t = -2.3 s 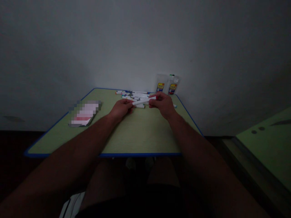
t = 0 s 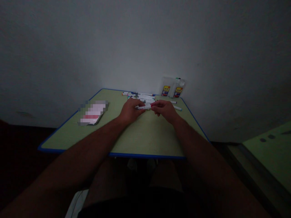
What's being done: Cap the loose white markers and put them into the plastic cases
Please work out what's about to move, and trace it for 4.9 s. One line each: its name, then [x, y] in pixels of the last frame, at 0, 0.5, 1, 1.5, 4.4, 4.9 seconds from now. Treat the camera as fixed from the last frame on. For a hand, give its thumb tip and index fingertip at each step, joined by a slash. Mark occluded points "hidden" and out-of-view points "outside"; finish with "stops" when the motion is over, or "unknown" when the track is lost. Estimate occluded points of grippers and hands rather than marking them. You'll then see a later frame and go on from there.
white marker with red ends: [144, 107] [145, 107] [148, 103] [151, 101] [181, 86] [181, 85]
left hand: [144, 111]/[144, 108] [144, 111]/[144, 107] [140, 106]/[141, 103] [138, 104]/[141, 100] [141, 107]/[143, 105] [141, 107]/[143, 105]
right hand: [150, 108]/[151, 106] [151, 107]/[152, 106] [160, 101]/[161, 100] [163, 99]/[165, 99] [181, 78]/[181, 78] unknown

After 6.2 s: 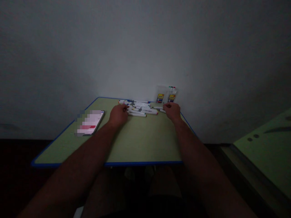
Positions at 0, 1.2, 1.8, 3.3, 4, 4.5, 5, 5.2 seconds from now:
left hand: [125, 111]/[128, 107] [119, 110]/[123, 107] [119, 104]/[115, 102] [123, 109]/[118, 103] [125, 111]/[119, 105] [124, 121]/[115, 115] [127, 108]/[124, 102] [122, 105]/[123, 102]
right hand: [164, 106]/[163, 106] [143, 120]/[138, 115] [144, 120]/[140, 116] [144, 120]/[142, 115] [145, 119]/[142, 115] [147, 120]/[144, 115] stops

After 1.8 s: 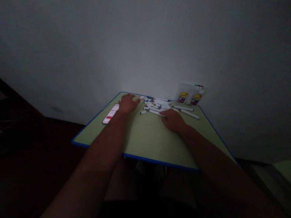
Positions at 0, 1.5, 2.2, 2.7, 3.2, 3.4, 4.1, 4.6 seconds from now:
white marker with ochre ends: [157, 113] [157, 113] [157, 113] [157, 113] [157, 113] [157, 113] [157, 113] [166, 116]
left hand: [140, 100]/[136, 97] [144, 104]/[139, 98] [145, 106]/[140, 100] [143, 117]/[135, 110] [148, 104]/[145, 98] [143, 100]/[144, 97] [146, 109]/[147, 107] [146, 106]/[147, 105]
right hand: [163, 118]/[159, 113] [163, 118]/[161, 113] [164, 118]/[161, 112] [166, 118]/[163, 113] [166, 118]/[162, 113] [167, 119]/[164, 114] [175, 107]/[171, 110] [167, 119]/[167, 115]

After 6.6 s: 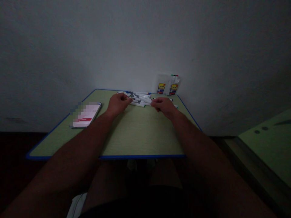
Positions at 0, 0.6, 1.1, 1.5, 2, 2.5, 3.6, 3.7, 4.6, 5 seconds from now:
white marker cap with ochre end: [129, 98] [129, 97] [128, 96] [129, 96] [131, 98] [131, 98] [134, 100] stops
left hand: [131, 100]/[128, 102] [130, 99]/[126, 101] [130, 97]/[127, 102] [130, 98]/[127, 102] [132, 99]/[127, 102] [131, 97]/[129, 100] [135, 101]/[132, 103] [135, 101]/[132, 104] [134, 100]/[133, 101] [138, 102]/[135, 101]
right hand: [150, 104]/[152, 104] [151, 104]/[152, 103] [151, 102]/[153, 99] [151, 101]/[153, 99] [151, 102]/[153, 100] [152, 99]/[154, 98] [150, 102]/[151, 101] [149, 102]/[150, 101] [148, 104]/[148, 101] [150, 105]/[149, 104]

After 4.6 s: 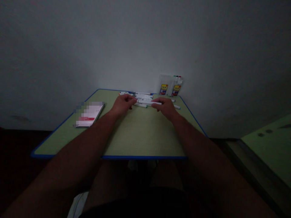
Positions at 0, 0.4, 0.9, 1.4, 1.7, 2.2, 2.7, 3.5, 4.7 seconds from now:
white marker with ochre ends: [149, 102] [147, 103] [148, 104] [149, 104] [149, 104] [146, 102] [144, 100] [138, 98] [141, 104]
white marker cap with ochre end: [137, 101] [137, 101] [137, 101] [137, 103] [137, 103] [136, 100] [133, 99] [136, 92] hidden
left hand: [136, 100]/[136, 101] [141, 103]/[137, 102] [141, 103]/[138, 103] [140, 104]/[139, 104] [141, 104]/[139, 105] [140, 103]/[140, 100] [138, 102]/[136, 98] [140, 100]/[136, 97] [141, 107]/[142, 103]

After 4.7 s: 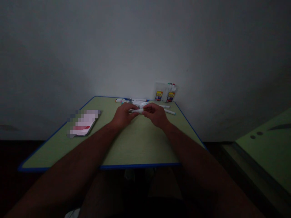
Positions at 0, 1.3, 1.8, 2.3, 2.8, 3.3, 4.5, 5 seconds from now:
white marker with ochre ends: [137, 111] [152, 100] [180, 79] [181, 79] [175, 86] [174, 90] stops
left hand: [137, 114]/[138, 110] [134, 112]/[136, 109] [136, 115]/[137, 113] [137, 116]/[138, 115] [138, 116]/[139, 115] [138, 117]/[139, 116] [137, 116]/[139, 115] [124, 106]/[126, 106]
right hand: [141, 113]/[143, 110] [163, 94]/[164, 93] [193, 74]/[196, 71] [189, 70]/[188, 69] [181, 80]/[179, 79] [176, 86]/[175, 85] [177, 84]/[175, 82] [156, 103]/[155, 104]

